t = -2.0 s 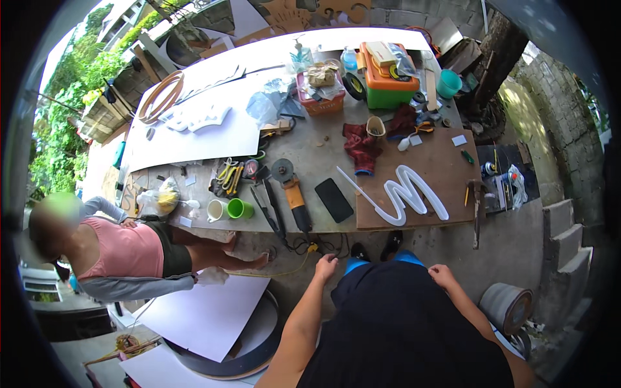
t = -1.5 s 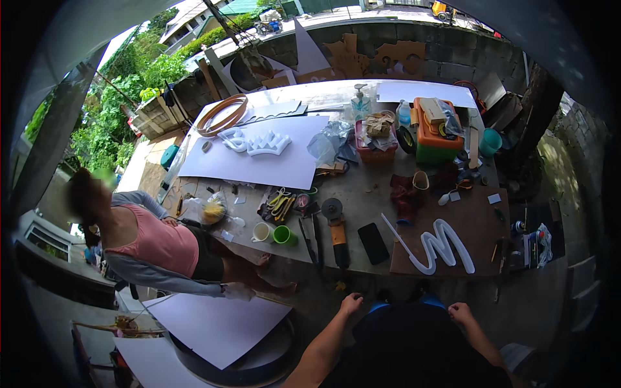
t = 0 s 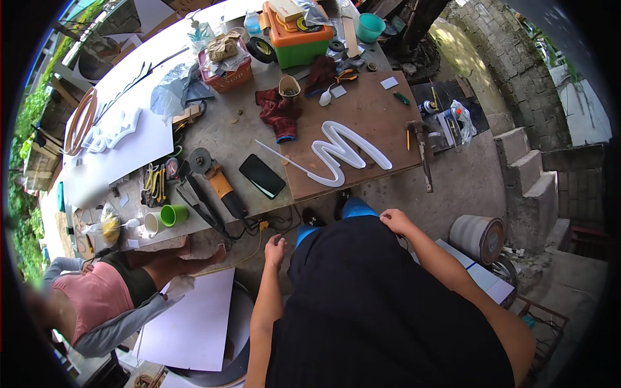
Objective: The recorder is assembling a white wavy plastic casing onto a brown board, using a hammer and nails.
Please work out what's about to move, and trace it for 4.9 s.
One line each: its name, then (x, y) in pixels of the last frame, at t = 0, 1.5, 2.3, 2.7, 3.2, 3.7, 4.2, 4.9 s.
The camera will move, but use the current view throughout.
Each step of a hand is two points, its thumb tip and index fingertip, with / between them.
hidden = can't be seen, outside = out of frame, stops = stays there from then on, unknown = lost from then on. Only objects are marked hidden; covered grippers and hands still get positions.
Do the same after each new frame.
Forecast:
left hand: (283, 238)/(280, 233) (287, 225)/(285, 220) (295, 188)/(291, 185) (318, 180)/(316, 176) (313, 149)/(312, 145) (308, 156)/(308, 152) (313, 157)/(311, 154) (318, 156)/(316, 150)
right hand: (381, 218)/(381, 216) (380, 212)/(379, 210) (396, 147)/(393, 145) (375, 127)/(374, 127) (390, 105)/(391, 103) (378, 110)/(378, 104) (372, 111)/(372, 109) (373, 97)/(375, 97)

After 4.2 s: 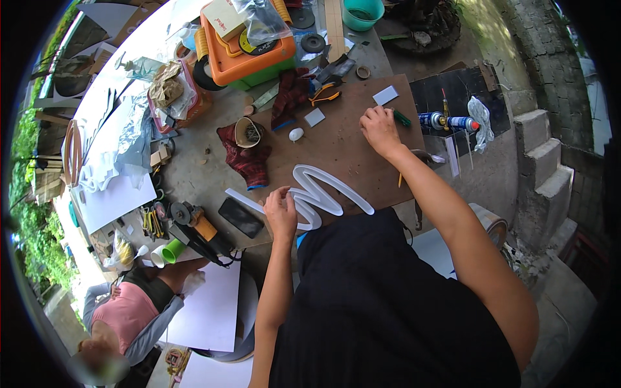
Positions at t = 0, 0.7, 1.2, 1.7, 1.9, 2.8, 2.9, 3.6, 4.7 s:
orange-handled pliers: (323, 94) (323, 94) (323, 94) (317, 100) (318, 99) (369, 162) (369, 159) (368, 159) (361, 159)
left hand: (290, 194)/(288, 189) (294, 195)/(292, 188) (336, 189)/(337, 185) (317, 194)/(318, 189) (310, 196)/(310, 191) (334, 164)/(330, 160) stops
right hand: (363, 128)/(363, 125) (361, 119)/(364, 119) (338, 187)/(342, 182) (325, 102)/(322, 93) (327, 102)/(323, 94) (367, 153)/(361, 164) (366, 152)/(360, 161) (367, 150)/(361, 160) (362, 152)/(355, 162)

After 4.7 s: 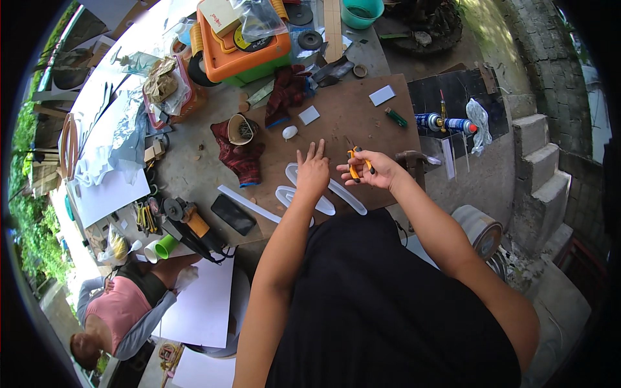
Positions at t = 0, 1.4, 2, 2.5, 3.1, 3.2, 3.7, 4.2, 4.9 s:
orange-handled pliers: (355, 159) (347, 160) (346, 169) (345, 165) (341, 160) (342, 158) (344, 159) (342, 157) (343, 152)
right hand: (356, 152)/(349, 162) (349, 151)/(345, 162) (349, 161)/(342, 173) (346, 158)/(347, 167) (342, 152)/(337, 165) (343, 150)/(340, 162) (347, 153)/(339, 166) (342, 150)/(339, 161) (343, 145)/(341, 155)

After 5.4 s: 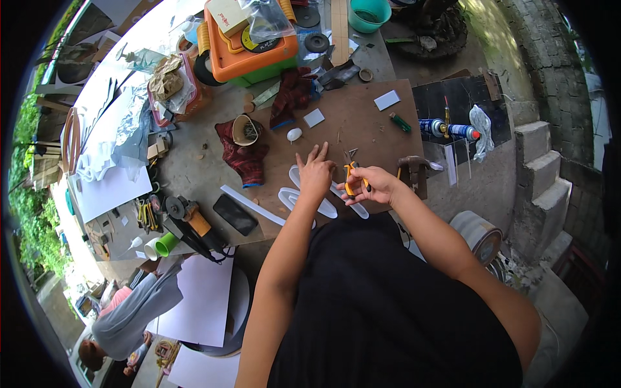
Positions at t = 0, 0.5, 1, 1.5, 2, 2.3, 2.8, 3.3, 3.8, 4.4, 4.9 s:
orange-handled pliers: (352, 175) (360, 171) (379, 186) (379, 189) (383, 157) (382, 152) (388, 151) (372, 177) (385, 162) (380, 155) (379, 150)
left hand: (332, 169)/(333, 167) (331, 165)/(331, 158) (334, 142)/(327, 140) (334, 155)/(329, 150) (356, 155)/(359, 140) (356, 157)/(358, 143) (358, 157)/(360, 145) (353, 154)/(358, 144) (341, 164)/(343, 155) (346, 161)/(348, 150) (346, 161)/(346, 148)
right hand: (352, 169)/(348, 181) (359, 167)/(354, 179) (375, 188)/(374, 198) (375, 192)/(373, 200) (383, 153)/(376, 164) (382, 146)/(378, 157) (387, 144)/(389, 154) (373, 174)/(375, 185) (385, 159)/(380, 172) (382, 150)/(377, 163) (379, 145)/(378, 155)

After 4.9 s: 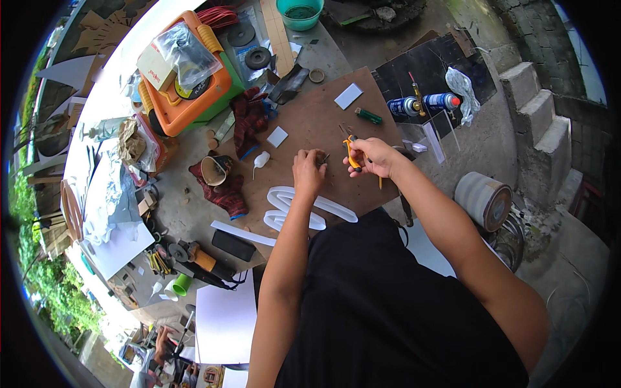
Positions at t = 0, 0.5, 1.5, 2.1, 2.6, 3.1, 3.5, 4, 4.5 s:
white wavy plastic casing: (296, 210) (296, 210) (296, 210) (296, 210) (296, 210) (296, 210) (291, 216) (289, 213) (313, 216)
orange-handled pliers: (351, 149) (334, 187) (370, 174) (368, 176) (369, 175) stops
bunch of small nails: (324, 158) (324, 158) hidden (318, 179) (293, 175) (288, 176) stops
left hand: (323, 166)/(321, 153) (317, 167)/(320, 161) (316, 169)/(318, 167) (317, 182)/(317, 172) (296, 177)/(291, 168) (287, 176)/(285, 172) (249, 238)/(235, 235) (247, 223)/(244, 227) (250, 228)/(235, 222)
right hand: (351, 143)/(351, 155) (336, 183)/(340, 195) (369, 185)/(376, 178) (368, 190)/(374, 181) (368, 189)/(375, 180) (339, 213)/(343, 200) (326, 212)/(330, 196) (325, 203)/(325, 192) (355, 210)/(358, 191)

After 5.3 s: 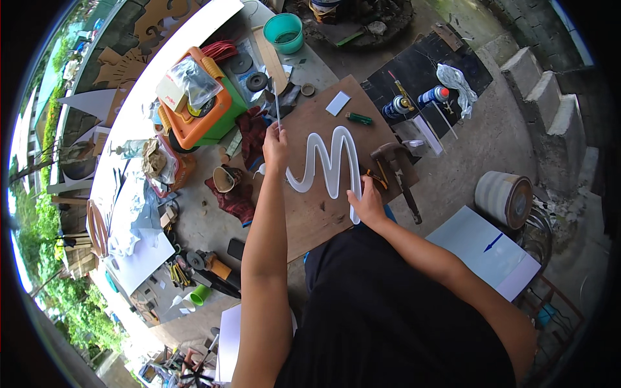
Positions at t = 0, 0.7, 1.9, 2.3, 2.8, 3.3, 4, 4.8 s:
white wavy plastic casing: (325, 163) (323, 161) (315, 163) (315, 162) (340, 162) (339, 159) (339, 156) (333, 155)
left hand: (283, 129)/(277, 122) (289, 121)/(286, 112) (280, 131)/(278, 121) (278, 129)/(276, 119) (304, 126)/(302, 111) (307, 124)/(305, 110) (322, 194)/(314, 178) (332, 193)/(329, 189)
right hand: (349, 192)/(359, 179) (341, 196)/(358, 180) (330, 204)/(348, 186) (328, 205)/(346, 187) (348, 201)/(366, 186) (346, 198)/(365, 184) (349, 195)/(366, 182) (343, 197)/(359, 185)

